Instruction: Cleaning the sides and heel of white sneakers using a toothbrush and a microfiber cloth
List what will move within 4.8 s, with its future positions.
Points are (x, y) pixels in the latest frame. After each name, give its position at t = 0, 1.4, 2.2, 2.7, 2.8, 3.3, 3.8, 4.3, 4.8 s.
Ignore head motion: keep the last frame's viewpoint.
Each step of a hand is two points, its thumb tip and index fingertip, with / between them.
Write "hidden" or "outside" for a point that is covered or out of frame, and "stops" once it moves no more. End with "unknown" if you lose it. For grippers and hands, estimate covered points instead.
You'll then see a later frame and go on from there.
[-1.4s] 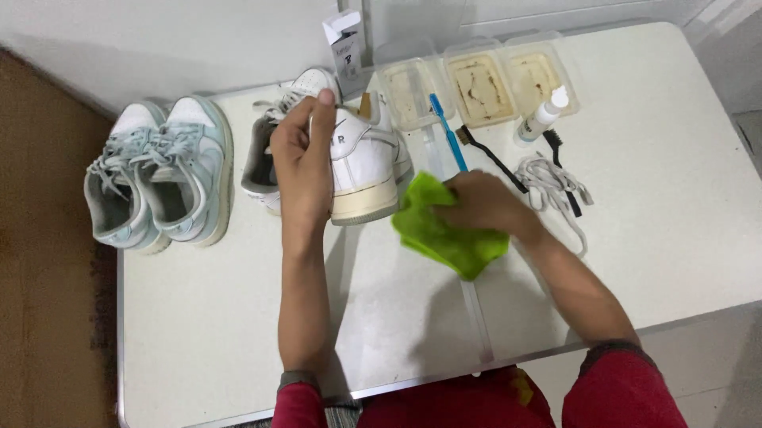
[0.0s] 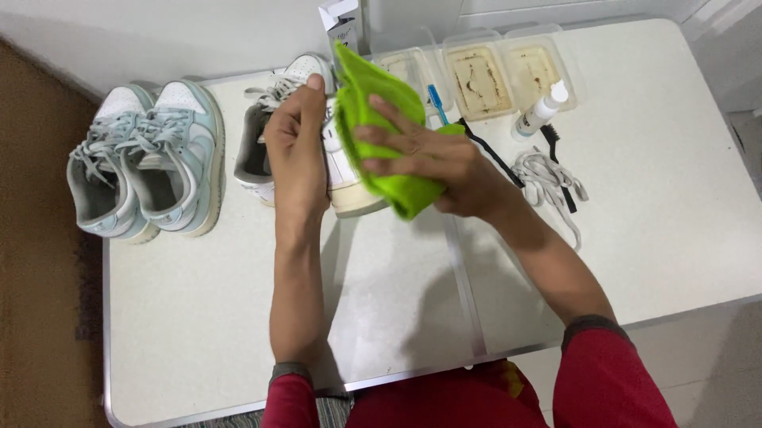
white unlaced Nike sneaker: (345, 160) (331, 154) (378, 128) (407, 100) (374, 94) (344, 79) (365, 82) (383, 78) (379, 87)
green microfiber cloth: (383, 133) (413, 183) (424, 223) stops
blue toothbrush: (443, 117) (443, 117) (443, 117) (443, 117) (443, 117) (449, 127) (438, 86) (502, 11) (450, 91)
left hand: (315, 80)/(303, 135) (164, 96)/(263, 76) (288, 82)/(325, 69) (376, 119)/(376, 130) (341, 98)/(348, 80) (303, 93)/(312, 116) (318, 83)/(292, 138) (349, 98)/(347, 71) (345, 103)/(353, 78)
right hand: (422, 207)/(367, 168) (419, 203)/(390, 169) (434, 122)/(408, 57) (456, 68)/(457, 1) (467, 54)/(501, 39) (462, 141)/(456, 127) (435, 86)/(427, 79) (505, 25)/(505, 10) (442, 81)/(440, 90)

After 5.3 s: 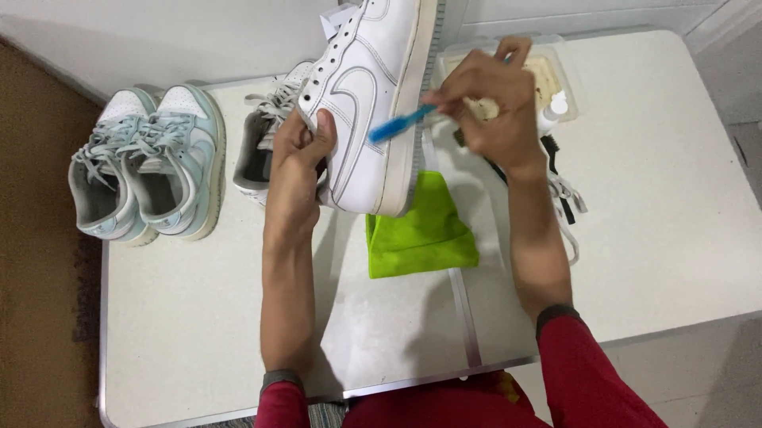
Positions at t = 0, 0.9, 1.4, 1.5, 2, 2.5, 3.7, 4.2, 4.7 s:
blue toothbrush: (435, 107) (436, 128) (414, 148) (431, 108) (446, 94) (429, 126) (421, 134) (409, 146) (421, 132)
left hand: (330, 110)/(339, 80) (334, 114)/(345, 88) (334, 113)/(347, 98) (338, 114)/(350, 94) (339, 115)/(351, 92) (331, 112)/(345, 90) (331, 113)/(344, 91) (327, 118)/(341, 96) (331, 120)/(347, 110)
right hand: (429, 93)/(428, 106) (436, 111)/(428, 127) (408, 131)/(417, 149) (441, 92)/(438, 101) (449, 80)/(457, 101) (423, 117)/(434, 130) (415, 123)/(427, 144) (413, 139)/(411, 143) (420, 124)/(422, 128)

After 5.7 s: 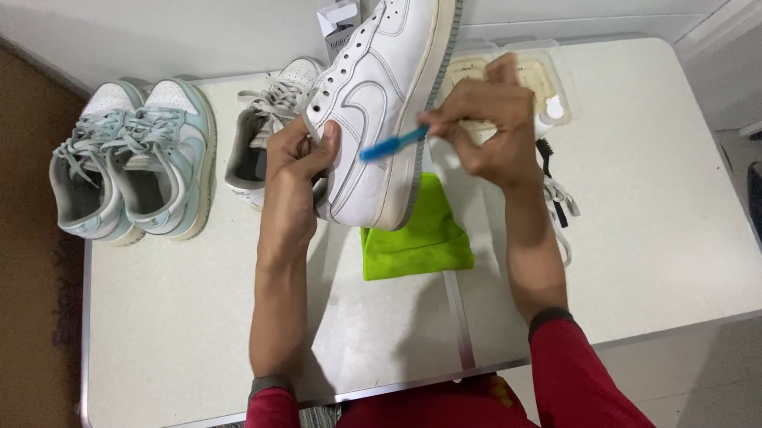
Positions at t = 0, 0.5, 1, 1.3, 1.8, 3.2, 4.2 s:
white unlaced Nike sneaker: (381, 109) (380, 107) (390, 112) (382, 109) (349, 99) (350, 98) (366, 103)
blue toothbrush: (429, 128) (442, 102) (434, 108) (451, 87) (439, 93) (429, 107) (395, 176)
left hand: (336, 123)/(354, 115) (334, 122)/(349, 121) (346, 129)/(356, 132) (340, 124)/(351, 122) (310, 115)/(324, 94) (310, 115)/(323, 93) (328, 108)/(342, 119)
right hand: (421, 117)/(424, 130) (437, 94)/(439, 103) (437, 103)/(433, 105) (455, 80)/(451, 92) (439, 93)/(435, 88) (419, 107)/(439, 110) (378, 167)/(402, 179)

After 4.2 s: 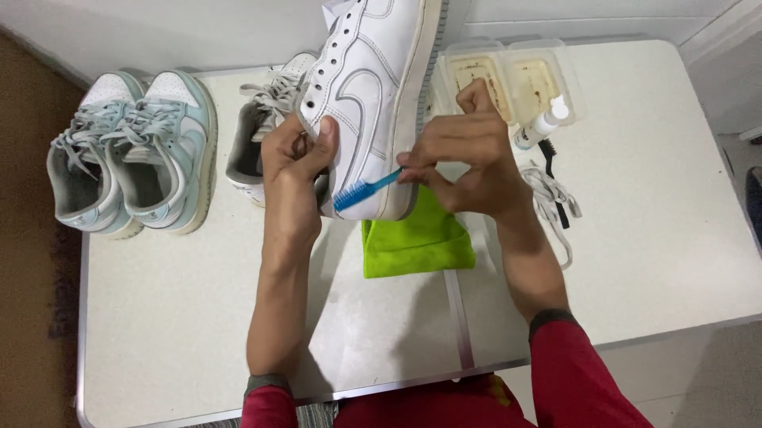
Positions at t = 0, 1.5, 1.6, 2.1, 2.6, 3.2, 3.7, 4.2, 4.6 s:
white unlaced Nike sneaker: (371, 99) (389, 105) (393, 105) (397, 116) (371, 109) (360, 102) (323, 93) (347, 102) (371, 112)
blue toothbrush: (399, 174) (434, 118) (431, 110) (415, 144) (413, 120) (470, 35) (438, 81) (403, 137) (417, 131)
left hand: (333, 103)/(346, 114) (337, 120)/(352, 144) (305, 108)/(323, 154) (318, 110)/(303, 165) (318, 107)/(314, 164) (296, 104)/(307, 146) (254, 90)/(274, 152) (287, 98)/(296, 152) (315, 107)/(310, 165)
right hand: (382, 165)/(406, 177) (432, 114)/(444, 123) (427, 109)/(437, 110) (415, 144)/(431, 150) (410, 118)/(424, 123) (474, 36)/(473, 49) (441, 80)/(441, 77) (401, 130)/(401, 130) (416, 120)/(410, 124)

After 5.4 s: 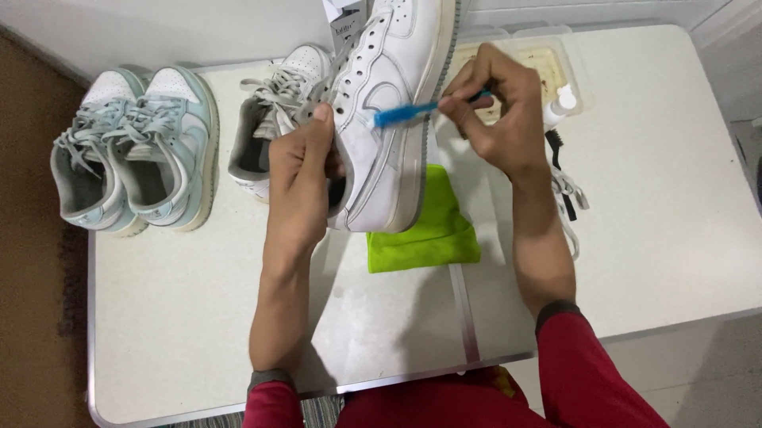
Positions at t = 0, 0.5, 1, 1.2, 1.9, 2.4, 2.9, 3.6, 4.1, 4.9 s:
blue toothbrush: (438, 105) (423, 119) (438, 116) (426, 134) (428, 132) (410, 150) (423, 125) (430, 109) (413, 141) (435, 112)
left hand: (323, 111)/(317, 169) (328, 117)/(318, 170) (336, 117)/(320, 172) (334, 117)/(327, 176) (326, 117)/(309, 169) (315, 118)/(305, 177) (315, 115)/(302, 173) (325, 120)/(313, 177) (319, 122)/(308, 179) (310, 118)/(302, 177)
right hand: (434, 97)/(464, 101) (423, 114)/(459, 123) (436, 112)/(473, 124) (422, 134)/(448, 137) (425, 132)/(462, 136) (406, 150)/(444, 150) (420, 122)/(462, 133) (430, 105)/(463, 120) (409, 140)/(440, 147) (433, 102)/(473, 122)

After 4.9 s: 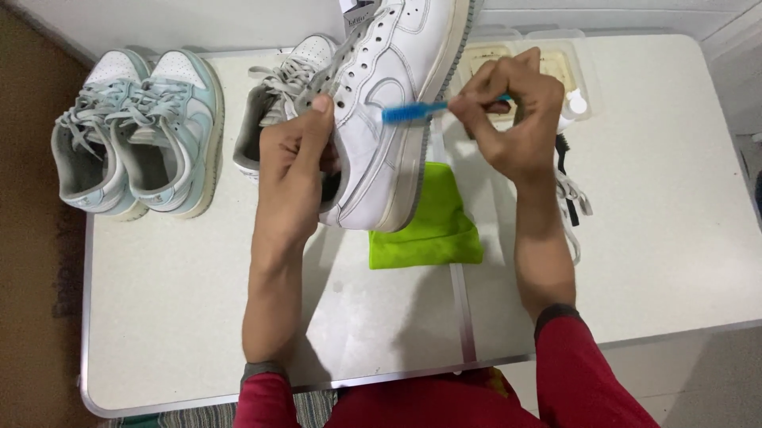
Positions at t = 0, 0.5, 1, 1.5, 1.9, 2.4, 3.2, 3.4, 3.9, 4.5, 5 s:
white unlaced Nike sneaker: (391, 109) (379, 103) (383, 107) (394, 105) (396, 104) (379, 101) (362, 98) (373, 103) (379, 92) (370, 82) (365, 91)
blue toothbrush: (448, 105) (432, 105) (454, 87) (438, 103) (451, 95) (412, 138) (425, 109) (423, 107) (460, 88) (435, 104) (433, 88)
left hand: (323, 102)/(312, 164) (304, 97)/(301, 161) (314, 104)/(307, 168) (328, 110)/(307, 167) (343, 106)/(320, 159) (319, 98)/(314, 158) (300, 97)/(295, 156) (321, 104)/(310, 164) (323, 107)/(299, 168) (308, 104)/(289, 164) (325, 106)/(330, 165)
right hand: (447, 95)/(486, 117) (427, 106)/(462, 118) (454, 80)/(499, 110) (441, 98)/(482, 120) (453, 87)/(495, 115) (413, 142)/(431, 147) (428, 109)/(453, 123) (425, 109)/(453, 126) (463, 78)/(499, 95) (432, 120)/(472, 139) (436, 98)/(460, 116)

